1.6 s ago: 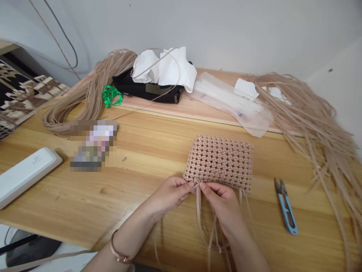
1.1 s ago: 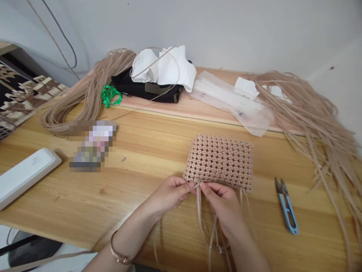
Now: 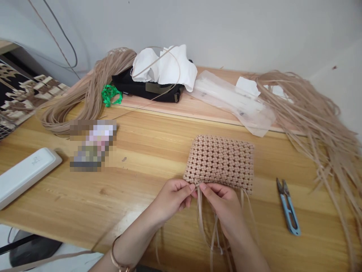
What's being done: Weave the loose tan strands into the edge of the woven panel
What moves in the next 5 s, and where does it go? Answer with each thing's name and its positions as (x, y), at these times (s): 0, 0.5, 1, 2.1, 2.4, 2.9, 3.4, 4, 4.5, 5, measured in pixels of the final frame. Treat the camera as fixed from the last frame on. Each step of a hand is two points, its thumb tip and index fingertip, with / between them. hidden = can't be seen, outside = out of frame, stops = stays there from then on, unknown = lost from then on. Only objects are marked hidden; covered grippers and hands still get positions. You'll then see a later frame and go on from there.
left hand: (198, 184)/(197, 197) (192, 193)/(192, 194) (200, 193)/(198, 195) (192, 197)/(203, 203) (193, 199)/(205, 208) (189, 199)/(199, 203) (197, 194)/(196, 197) (201, 201)/(195, 196) (200, 195)/(197, 193) (199, 193)/(197, 192)
right hand: (200, 183)/(195, 187) (199, 184)/(194, 187) (200, 184)/(195, 187) (198, 183)/(194, 187) (194, 191)/(192, 188) (198, 188)/(196, 197) (198, 187)/(195, 196) (200, 196)/(200, 203) (202, 199)/(202, 202) (202, 198)/(199, 204)

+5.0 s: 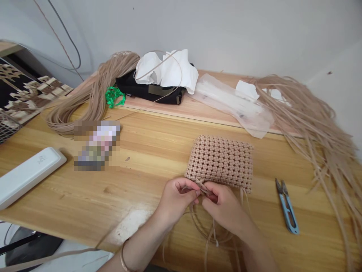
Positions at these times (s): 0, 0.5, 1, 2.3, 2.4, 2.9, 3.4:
left hand: (201, 191)/(199, 191) (197, 190)/(192, 191) (200, 194)/(189, 189) (201, 180)/(194, 192) (201, 180)/(194, 196) (204, 178)/(203, 196) (205, 178)/(203, 196)
right hand: (203, 197)/(201, 202) (198, 189)/(205, 203) (199, 187)/(201, 201) (198, 184)/(201, 200) stops

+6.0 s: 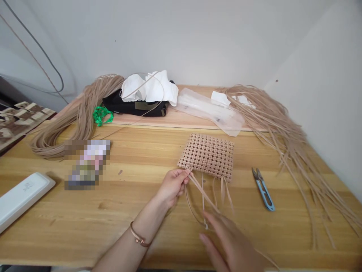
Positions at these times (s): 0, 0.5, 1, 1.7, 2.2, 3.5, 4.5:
left hand: (193, 168)/(193, 176) (193, 168)/(194, 177) (193, 169)/(190, 183) (194, 169)/(193, 181) (196, 174)/(193, 189) stops
right hand: (209, 237)/(202, 215) (189, 202)/(188, 218) (195, 180)/(191, 179) (197, 180)/(195, 189) (198, 183)/(194, 192) (201, 188)/(199, 189) (206, 185)/(196, 181)

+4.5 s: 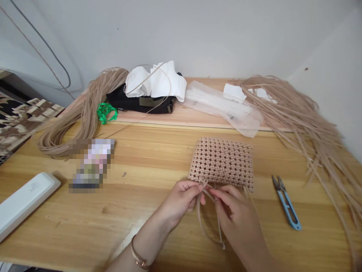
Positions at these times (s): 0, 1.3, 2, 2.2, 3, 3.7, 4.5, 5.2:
left hand: (206, 184)/(205, 200) (209, 185)/(213, 205) (212, 188)/(212, 204) (214, 190)/(213, 203) (214, 188)/(214, 197) (213, 187)/(214, 194) (214, 187)/(211, 197) (210, 187)/(207, 201)
right hand: (218, 197)/(206, 190) (215, 196)/(213, 202) (223, 195)/(221, 197) (224, 197)/(221, 200) (203, 215)/(198, 205) (206, 237)/(206, 246) (202, 197)/(204, 203) (204, 201)/(200, 196)

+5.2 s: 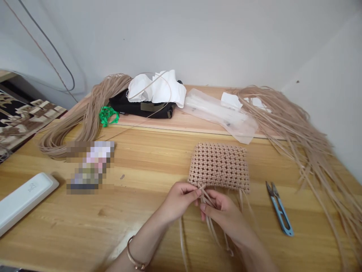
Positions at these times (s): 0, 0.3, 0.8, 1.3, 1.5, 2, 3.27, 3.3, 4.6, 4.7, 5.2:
left hand: (205, 191)/(202, 204) (209, 194)/(209, 204) (209, 191)/(209, 201) (207, 194)/(205, 202) (206, 192)/(205, 203) (207, 192)/(207, 203) (199, 189)/(198, 194) (199, 189)/(198, 193) (195, 200)/(201, 188) (195, 201)/(203, 189) (199, 195)/(206, 203)
right hand: (199, 205)/(196, 199) (200, 204)/(198, 202) (203, 196)/(197, 197) (204, 196)/(196, 198) (204, 195)/(197, 196) (203, 195)/(203, 192) (204, 192)/(197, 188) (204, 192)/(197, 187) (202, 191)/(197, 185) stops

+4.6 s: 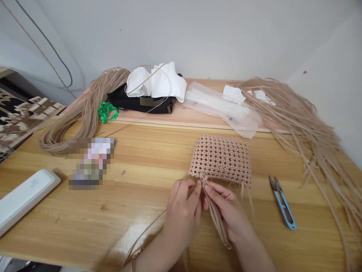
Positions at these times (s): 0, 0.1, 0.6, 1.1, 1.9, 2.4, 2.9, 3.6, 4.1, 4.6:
left hand: (197, 195)/(203, 183) (197, 196)/(204, 184) (201, 190)/(208, 198) (209, 185)/(210, 193) (213, 186)/(208, 191) (213, 187)/(207, 191) (213, 184)/(207, 189) (212, 185)/(212, 192) (200, 187)/(206, 194) (205, 182)/(205, 194)
right hand: (204, 185)/(199, 180) (205, 185)/(199, 180) (203, 188)/(200, 178) (203, 184)/(199, 175) (204, 189)/(200, 181) (208, 189)/(203, 193) (210, 189)/(207, 195) (215, 188)/(211, 191) (210, 190)/(202, 190) (210, 189)/(204, 189)

